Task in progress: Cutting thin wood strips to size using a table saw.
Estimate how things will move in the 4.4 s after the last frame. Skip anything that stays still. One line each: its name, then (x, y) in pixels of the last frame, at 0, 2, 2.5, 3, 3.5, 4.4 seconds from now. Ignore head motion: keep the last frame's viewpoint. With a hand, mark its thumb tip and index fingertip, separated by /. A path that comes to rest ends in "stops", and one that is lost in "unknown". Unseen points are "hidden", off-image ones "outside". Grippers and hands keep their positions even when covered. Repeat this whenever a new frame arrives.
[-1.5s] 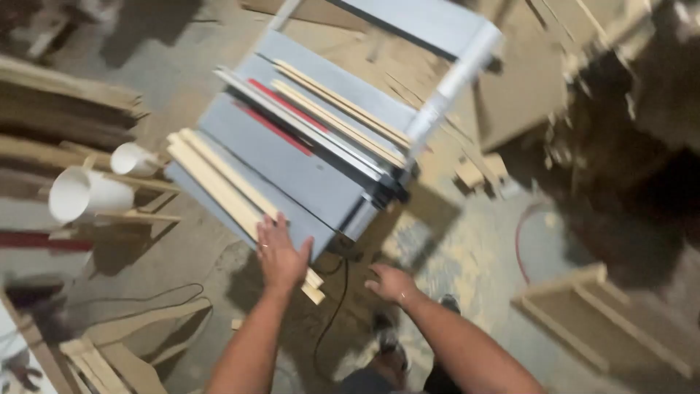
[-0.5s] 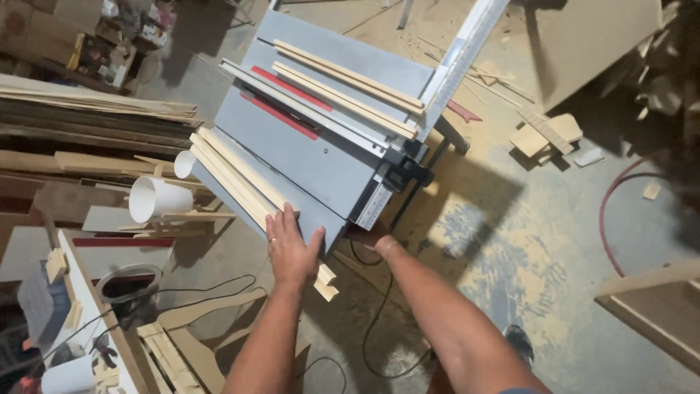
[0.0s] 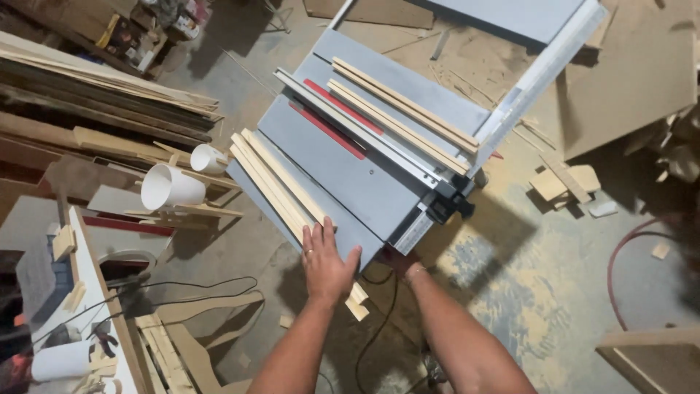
thin pale wood strip: (301, 206) (365, 196) (425, 201) (422, 186) (419, 178) (397, 163)
left hand: (360, 248)/(327, 219) (341, 170)/(301, 171) (421, 185)/(379, 171) (418, 182)/(389, 162) (412, 173)/(385, 153) (399, 162)/(374, 143)
right hand: (377, 243)/(387, 233) (412, 236)/(404, 212) unknown

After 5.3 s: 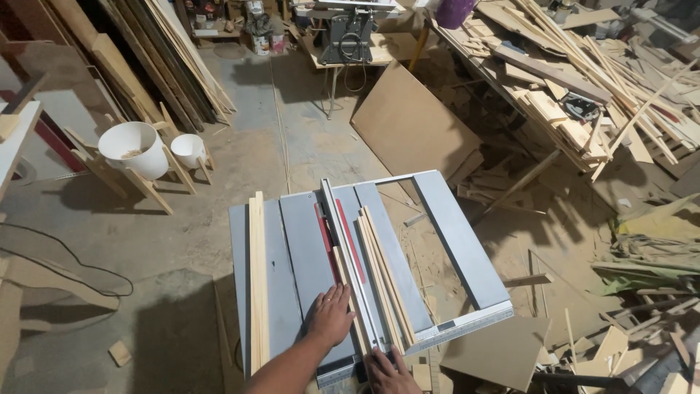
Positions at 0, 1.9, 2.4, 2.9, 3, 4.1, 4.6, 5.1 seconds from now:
thin pale wood strip: (352, 309) (353, 314) (354, 321) (349, 303) (349, 300) (344, 284) (341, 276) (339, 269)
left hand: (355, 312)/(347, 285) (358, 324)/(350, 293) (362, 338)/(352, 305) (354, 313)/(345, 282) (353, 311)/(344, 279) (350, 303)/(343, 276) (350, 322)/(350, 293) (345, 350)/(353, 305)

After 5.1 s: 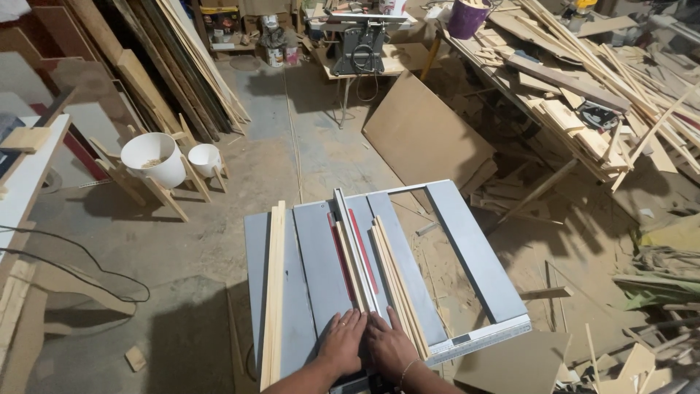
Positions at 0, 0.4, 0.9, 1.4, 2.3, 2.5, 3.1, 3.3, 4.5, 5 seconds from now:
thin pale wood strip: (352, 277) (350, 274) (350, 269) (356, 272) (352, 273) (353, 273) (353, 268) (352, 266) (351, 257) (348, 253)
left hand: (357, 358)/(365, 313) (361, 352)/(363, 309) (355, 346)/(359, 305) (372, 344)/(362, 301) (371, 347)/(365, 314) (368, 342)/(365, 315) (365, 339)/(367, 313) (367, 336)/(367, 314) (359, 324)/(363, 299) (360, 314)/(361, 293)
right hand: (367, 352)/(360, 325) (365, 345)/(359, 323) (360, 333)/(356, 311) (364, 279)/(356, 276) (339, 229)/(337, 220) (339, 221)/(335, 213) (339, 217)/(336, 209) (335, 214)/(334, 204) (335, 209)/(331, 197) (335, 201)/(331, 193)

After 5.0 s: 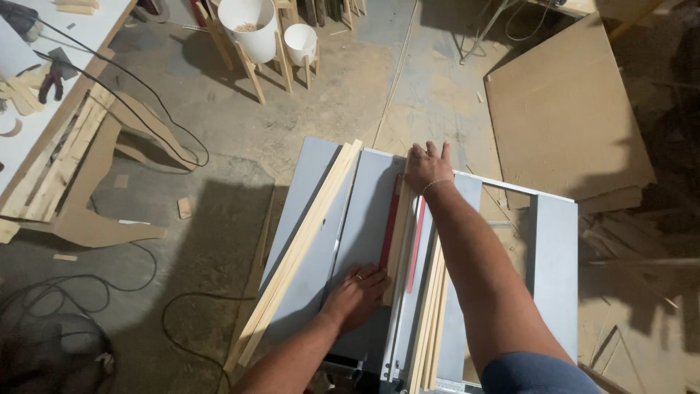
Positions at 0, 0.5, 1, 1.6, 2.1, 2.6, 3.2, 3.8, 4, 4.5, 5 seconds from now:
thin pale wood strip: (399, 231) (401, 223) (403, 218) (406, 213) (406, 207) (409, 205) (408, 198) (409, 191) (408, 188) (409, 183) (410, 175)
left hand: (379, 301)/(391, 281) (382, 298)/(392, 275) (383, 291)/(393, 269) (392, 281)/(396, 264) (391, 280)/(396, 260) (393, 279)/(399, 256) (393, 269)/(399, 249) (385, 258)/(398, 245) (386, 252)/(398, 242) (383, 250)/(399, 235) (383, 237)/(399, 227)
right hand: (414, 164)/(413, 150) (414, 159)/(414, 147) (417, 154)/(416, 143) (409, 161)/(417, 142) (413, 156)/(419, 138) (415, 155)/(423, 135) (406, 146)/(420, 153) (406, 141)/(418, 150) (407, 140)/(419, 148) (409, 135)/(418, 144) (409, 130)/(418, 139)

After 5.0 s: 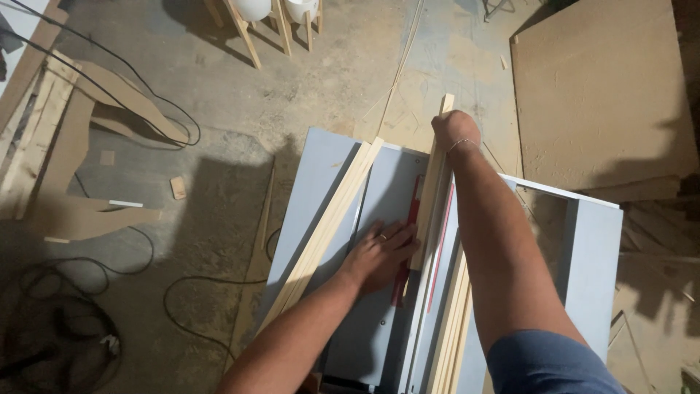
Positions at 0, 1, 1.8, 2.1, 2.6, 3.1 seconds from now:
thin pale wood strip: (433, 182) (437, 153) (456, 97) (519, 105) (443, 333) (425, 349)
thin pale wood strip: (317, 253) (317, 253) (317, 253) (317, 253) (317, 227) (322, 249)
thin pale wood strip: (305, 254) (305, 254) (305, 254) (305, 254) (307, 230) (308, 259)
left hand: (400, 258)/(420, 249) (408, 224)/(417, 216) (404, 198)/(412, 186) (319, 288)/(318, 260) (287, 330)/(276, 295) (284, 336)/(291, 307)
right hand: (433, 124)/(443, 132) (430, 135)/(440, 136) (440, 108)/(445, 125) (520, 115)/(498, 136) (454, 341)/(451, 323) (393, 383)/(404, 366)

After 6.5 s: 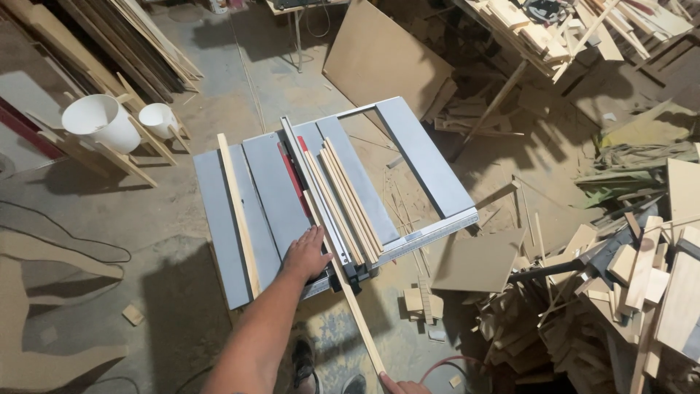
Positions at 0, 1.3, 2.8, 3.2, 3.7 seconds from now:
thin pale wood strip: (340, 276) (338, 267) (332, 254) (332, 252) (330, 249)
left hand: (332, 254)/(321, 226) (328, 244)/(318, 220) (324, 235)/(316, 211) (323, 232)/(315, 209) (322, 229)/(315, 209)
right hand: outside/(380, 372) outside/(376, 360) (375, 381)/(366, 345) (374, 368)/(364, 342) (372, 369)/(363, 340)

